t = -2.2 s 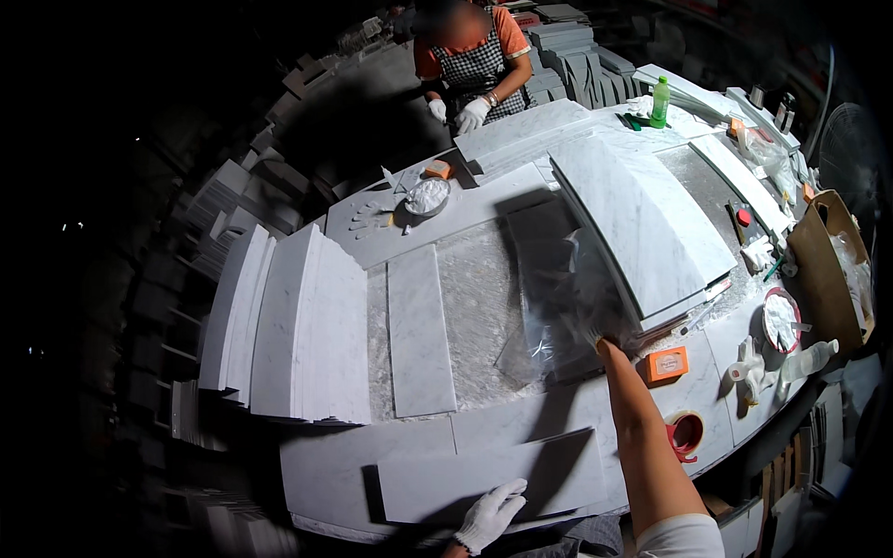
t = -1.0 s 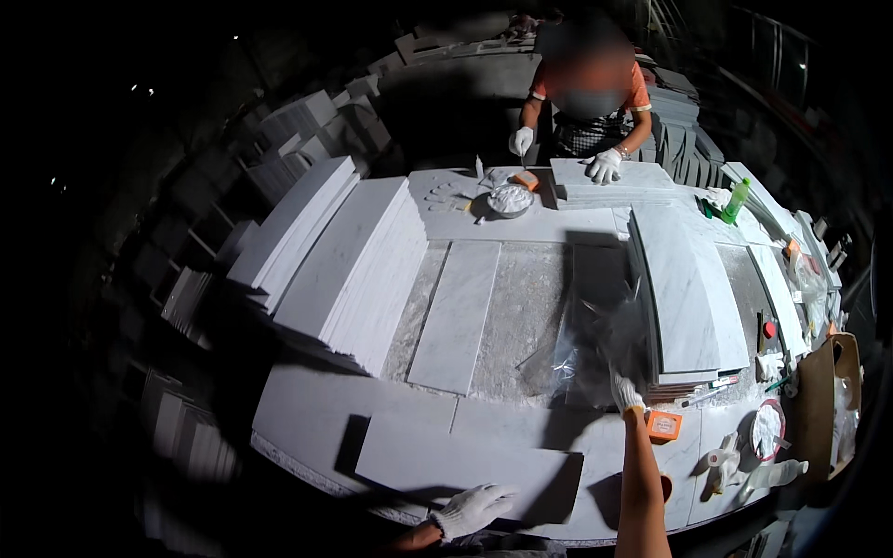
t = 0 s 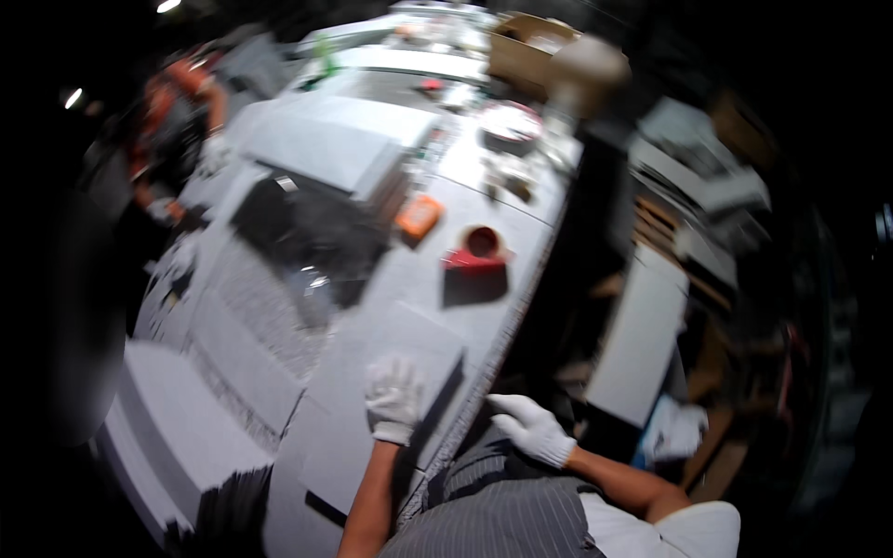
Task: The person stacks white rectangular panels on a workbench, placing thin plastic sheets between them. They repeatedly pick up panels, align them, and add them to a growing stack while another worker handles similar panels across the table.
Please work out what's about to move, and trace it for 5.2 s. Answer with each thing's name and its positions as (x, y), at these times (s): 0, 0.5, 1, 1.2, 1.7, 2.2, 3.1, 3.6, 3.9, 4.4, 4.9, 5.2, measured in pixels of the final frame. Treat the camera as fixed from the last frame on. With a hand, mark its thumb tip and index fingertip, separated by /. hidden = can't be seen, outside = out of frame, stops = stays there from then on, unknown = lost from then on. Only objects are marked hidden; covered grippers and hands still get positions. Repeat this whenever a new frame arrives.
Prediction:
white cardboard box with brown flaps: (638, 335) (638, 335) (638, 335) (637, 338) (644, 335) (666, 342) (390, 425) (390, 418) (381, 408) (378, 409) (355, 436) (375, 443)
left hand: (414, 387)/(403, 366) (405, 383)/(399, 363) (589, 417)/(589, 396) (591, 407)/(575, 389) (620, 394)/(596, 391) (574, 428)/(580, 408) (400, 501)/(374, 499) (407, 495)/(398, 504) (374, 477)/(357, 458) (358, 444)/(344, 424) (329, 498)/(289, 479) (338, 512)/(323, 496)
right hand: (501, 419)/(498, 397) (572, 410)/(582, 394) (634, 410)/(650, 412) (628, 414)/(642, 418) (636, 417)/(645, 418) (703, 325)/(730, 273) (466, 429)/(445, 424) (458, 429)/(454, 413) (428, 400)/(424, 392) (371, 428)/(333, 423) (351, 442)/(317, 434) (370, 454)/(348, 444)

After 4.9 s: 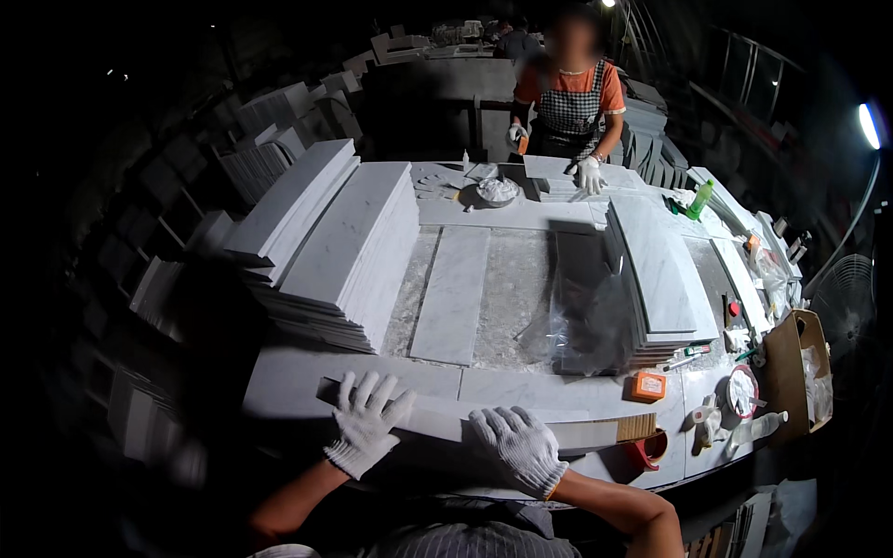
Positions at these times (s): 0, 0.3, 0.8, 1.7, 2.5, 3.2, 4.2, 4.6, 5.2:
white cardboard box with brown flaps: (481, 438) (478, 454) (495, 455) (492, 477) (481, 434) (489, 443) (473, 450) (458, 441) (464, 446)
left hand: (401, 431)/(413, 397) (388, 441)/(401, 426) (469, 442)/(471, 429) (465, 462)/(467, 455) (451, 415)/(477, 395) (462, 451)/(472, 417) (373, 420)/(379, 388) (374, 399)/(357, 365) (386, 413)/(377, 372)
right hand: (489, 443)/(485, 415) (478, 458)/(478, 438) (536, 474)/(535, 443) (585, 483)/(595, 471) (599, 452)/(602, 447) (517, 459)/(526, 414) (527, 450)/(523, 432) (532, 435)/(532, 418) (534, 443)/(531, 425)

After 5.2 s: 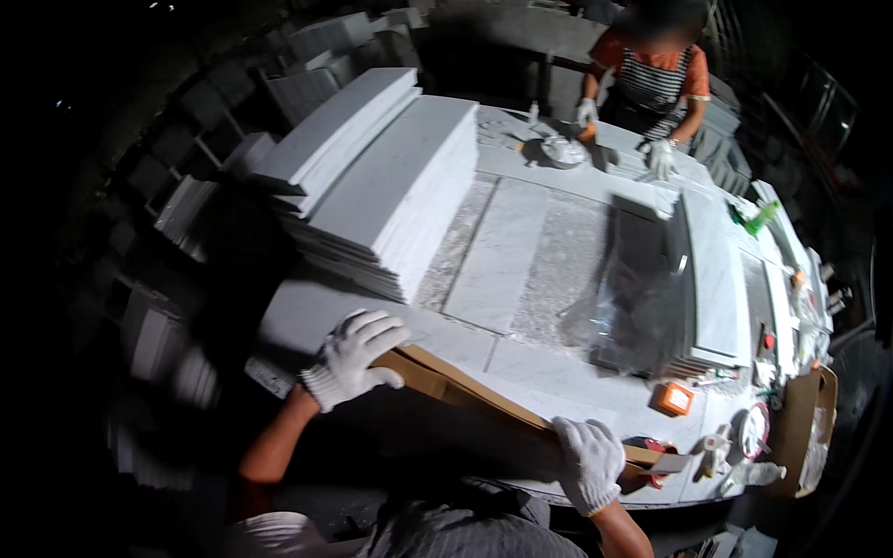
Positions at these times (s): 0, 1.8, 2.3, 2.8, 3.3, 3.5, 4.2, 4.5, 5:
white cardboard box with brown flaps: (481, 425) (505, 441) (492, 448) (413, 305) (421, 297) (422, 298) (412, 302) stops
left hand: (404, 381)/(402, 332) (482, 432)/(508, 417) (471, 438)/(498, 429) (402, 317)/(385, 296) (390, 308)/(387, 271) (382, 324)/(372, 298) (408, 351)/(403, 341) (427, 335)/(419, 337) (424, 354)/(409, 363)
right hand: (559, 441)/(561, 422) (623, 506)/(636, 476) (613, 493)/(626, 482) (599, 476)/(606, 457) (535, 460)/(540, 441) (562, 454)/(574, 439) (654, 454)/(671, 445) (592, 446)/(597, 443) (599, 426)/(604, 429)

